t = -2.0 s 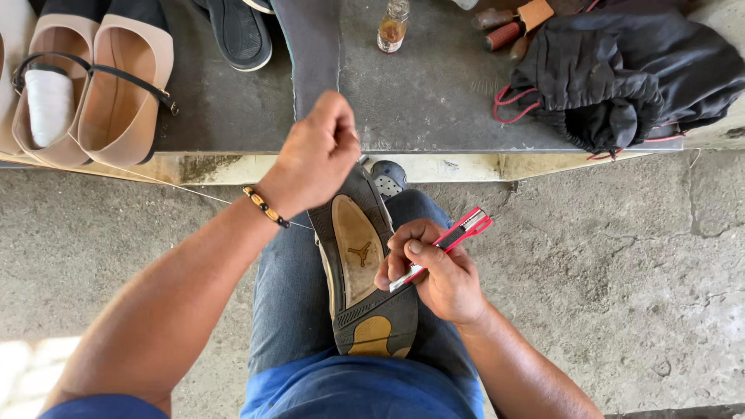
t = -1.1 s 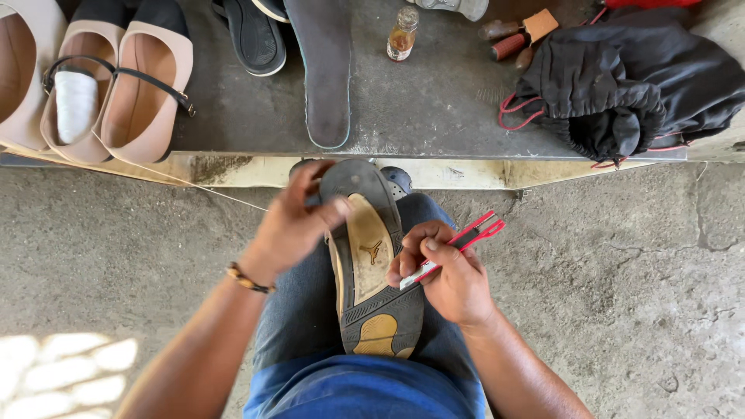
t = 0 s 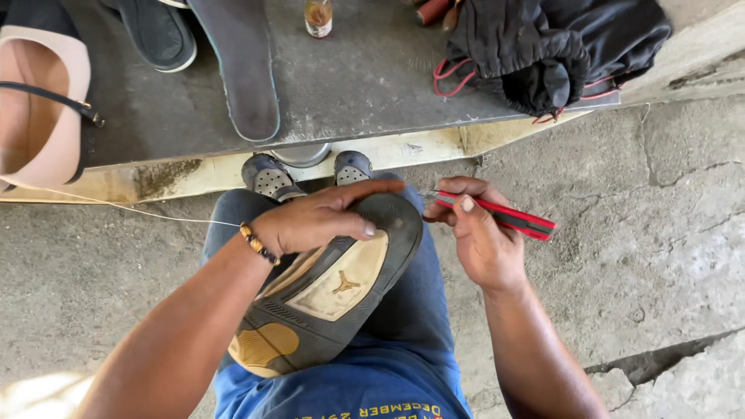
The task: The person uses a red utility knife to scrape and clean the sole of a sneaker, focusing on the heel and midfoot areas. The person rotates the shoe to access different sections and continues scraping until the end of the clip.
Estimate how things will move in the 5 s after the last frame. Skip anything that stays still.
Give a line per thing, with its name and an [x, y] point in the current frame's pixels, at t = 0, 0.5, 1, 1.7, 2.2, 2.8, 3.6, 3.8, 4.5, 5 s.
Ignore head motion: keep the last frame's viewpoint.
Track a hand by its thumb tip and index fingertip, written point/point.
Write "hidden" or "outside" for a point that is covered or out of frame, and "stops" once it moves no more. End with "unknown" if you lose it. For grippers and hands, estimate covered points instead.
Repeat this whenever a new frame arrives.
grey and cream sneaker with dark sole: [328, 285] [301, 305] [302, 303] [308, 304] [309, 305] [306, 304] [301, 283] stops
red utility knife: [495, 213] [438, 226] [431, 217] [436, 226] [445, 238] [447, 249] [417, 199] [423, 209] [429, 229] [428, 239]
left hand: [382, 230]/[407, 185] [358, 258]/[370, 210] [358, 253]/[371, 209] [364, 256]/[374, 216] [364, 257]/[374, 219] [364, 256]/[373, 218] [346, 220]/[349, 185] stops
right hand: [465, 201]/[449, 186] [395, 224]/[390, 210] [382, 219]/[381, 208] [390, 226]/[387, 214] [399, 235]/[396, 225] [404, 241]/[398, 232] [375, 199]/[371, 190] [382, 206]/[378, 195] [389, 219]/[386, 208] [389, 225]/[387, 216]

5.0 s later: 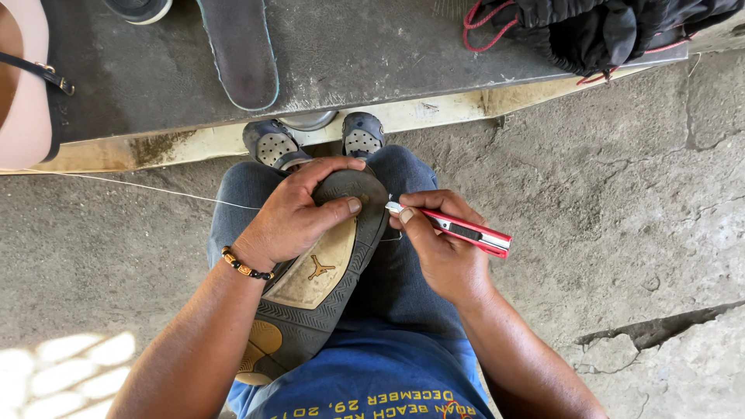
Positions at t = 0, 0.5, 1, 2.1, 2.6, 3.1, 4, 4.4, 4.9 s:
grey and cream sneaker with dark sole: [314, 275] [300, 242] [245, 281] [305, 264] [337, 227] stops
red utility knife: [452, 227] [429, 203] [333, 220] [383, 265] [384, 258] [388, 290] [389, 304] [390, 303] [395, 305]
left hand: [361, 203]/[364, 160] [272, 135]/[274, 91] [211, 307]/[138, 215] [342, 343]/[281, 263] [371, 319]/[301, 237] stops
right hand: [406, 210]/[405, 200] [377, 164]/[367, 141] [286, 209]/[272, 197] [347, 259]/[335, 245] [342, 255]/[332, 250] [338, 292]/[337, 281] [342, 298]/[337, 292] [342, 301]/[336, 295] [347, 306]/[343, 298]

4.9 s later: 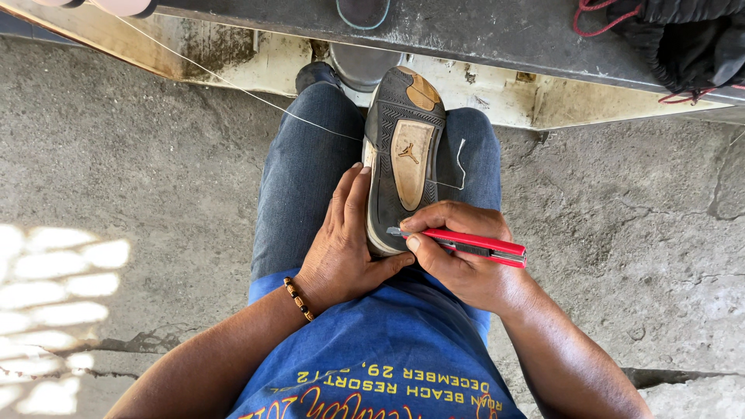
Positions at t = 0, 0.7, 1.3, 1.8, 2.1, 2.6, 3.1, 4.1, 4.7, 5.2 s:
grey and cream sneaker with dark sole: [403, 161] [403, 159] [402, 159] [403, 158] [403, 158] [400, 159] [370, 170] [406, 222] [461, 210] [478, 213]
red utility knife: [460, 243] [466, 245] [454, 217] [454, 222] [462, 225] [460, 219] [455, 178] [504, 148] [643, 167] [683, 168]
left hand: [414, 264]/[370, 168] [414, 263]/[369, 166] [413, 261]/[367, 166] [413, 264]/[369, 168] [413, 263]/[369, 167] [409, 259]/[364, 165] [305, 252]/[326, 139] [313, 118]/[358, 112] [481, 48]/[519, 98] [514, 63]/[537, 109]
right hand: [410, 234]/[408, 225] [414, 240]/[414, 234] [404, 211]/[401, 200] [402, 216]/[400, 207] [410, 227]/[407, 216] [409, 226]/[406, 213] [427, 175]/[407, 161] [484, 140]/[457, 128] [557, 162]/[566, 125] [573, 155]/[582, 135]

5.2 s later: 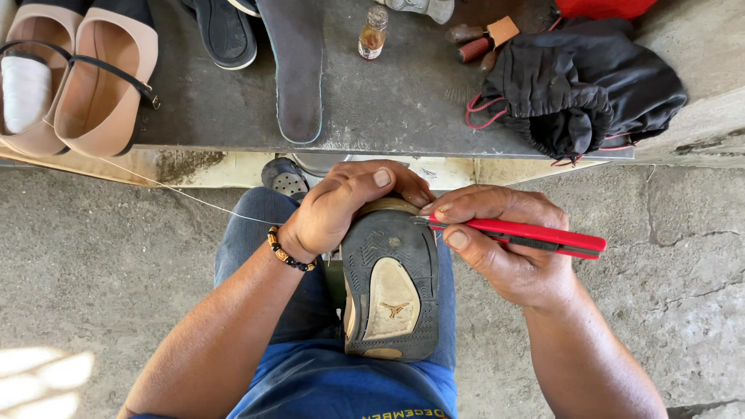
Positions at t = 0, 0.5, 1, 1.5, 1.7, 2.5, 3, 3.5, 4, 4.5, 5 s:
red utility knife: [514, 234] [519, 224] [517, 229] [521, 233] [524, 239] [525, 259] [545, 241] [514, 227] [500, 229] [501, 235] [504, 246]
left hand: [392, 173]/[421, 199] [398, 176]/[430, 196] [399, 178]/[428, 198] [404, 193]/[432, 205] [406, 197]/[434, 208] [400, 201]/[427, 212] [409, 211]/[414, 209] [370, 244]/[415, 203] [377, 245]/[420, 205] [378, 246]/[419, 199] [378, 248]/[419, 206]
right hand: [444, 233]/[448, 217] [450, 230]/[451, 217] [446, 231]/[449, 218] [456, 239]/[452, 226] [458, 246]/[456, 230] [466, 258]/[465, 245] [507, 235]/[498, 219] [463, 227]/[456, 209] [438, 234]/[432, 215] [441, 234]/[441, 220] [448, 245]/[447, 230]

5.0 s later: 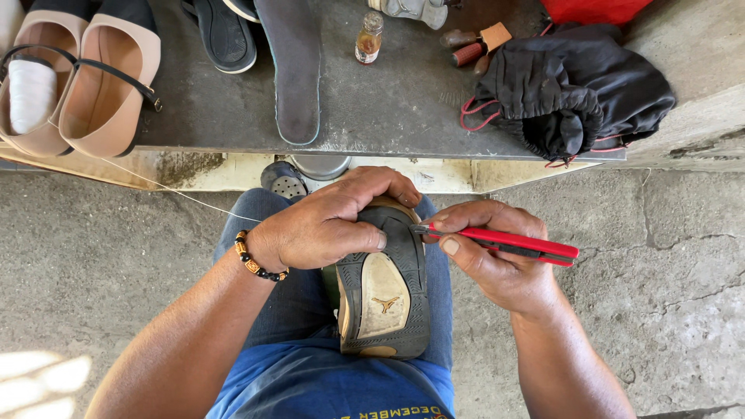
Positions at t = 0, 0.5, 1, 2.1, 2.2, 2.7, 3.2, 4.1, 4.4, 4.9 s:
grey and cream sneaker with dark sole: [383, 283] [377, 281] [372, 282] [286, 289] [281, 278] [365, 251] [394, 244] [399, 253] stops
red utility knife: [498, 241] [504, 243] [501, 244] [371, 264] [363, 238] [382, 282] [422, 281] [422, 300] [422, 306] [426, 313]
left hand: [376, 243]/[416, 203] [382, 223]/[401, 200] [378, 209]/[398, 199] [242, 324]/[217, 214] [241, 332]/[218, 220] [342, 308]/[301, 222] [379, 304]/[346, 222] [378, 326]/[360, 239] [377, 327]/[362, 240] [379, 330]/[368, 242]
right hand: [444, 241]/[443, 226] [470, 240]/[463, 224] [470, 241]/[461, 225] [346, 247]/[339, 234] [327, 218]/[322, 208] [335, 281]/[333, 265] [375, 268]/[374, 256] [376, 280]/[375, 275] [376, 287]/[374, 283] [382, 294]/[381, 286]

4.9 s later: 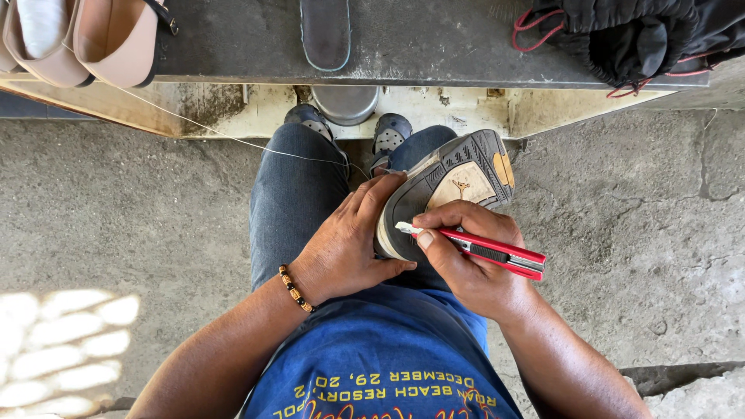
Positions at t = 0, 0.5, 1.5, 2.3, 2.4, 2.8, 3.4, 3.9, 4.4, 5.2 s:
grey and cream sneaker with dark sole: [442, 192] [443, 194] [441, 195] [443, 192] [442, 192] [442, 194] [408, 206] [394, 185] [351, 232] [356, 226]
red utility knife: [474, 247] [477, 252] [480, 256] [474, 234] [475, 236] [478, 244] [515, 153] [511, 214] [543, 215] [497, 172]
left hand: [417, 267]/[407, 175] [416, 268]/[408, 177] [413, 266]/[405, 175] [414, 268]/[405, 176] [415, 269]/[406, 176] [412, 268]/[405, 175] [355, 261]/[383, 145] [353, 124]/[358, 46] [391, 196]/[420, 152] [401, 198]/[422, 155]
right hand: [424, 228]/[423, 219] [427, 233]/[423, 226] [426, 248]/[426, 241] [421, 220]/[421, 210] [420, 223]/[420, 213] [424, 240]/[424, 232] [481, 137]/[471, 129] [489, 188]/[477, 175] [490, 204]/[491, 182] [451, 165]/[449, 152]

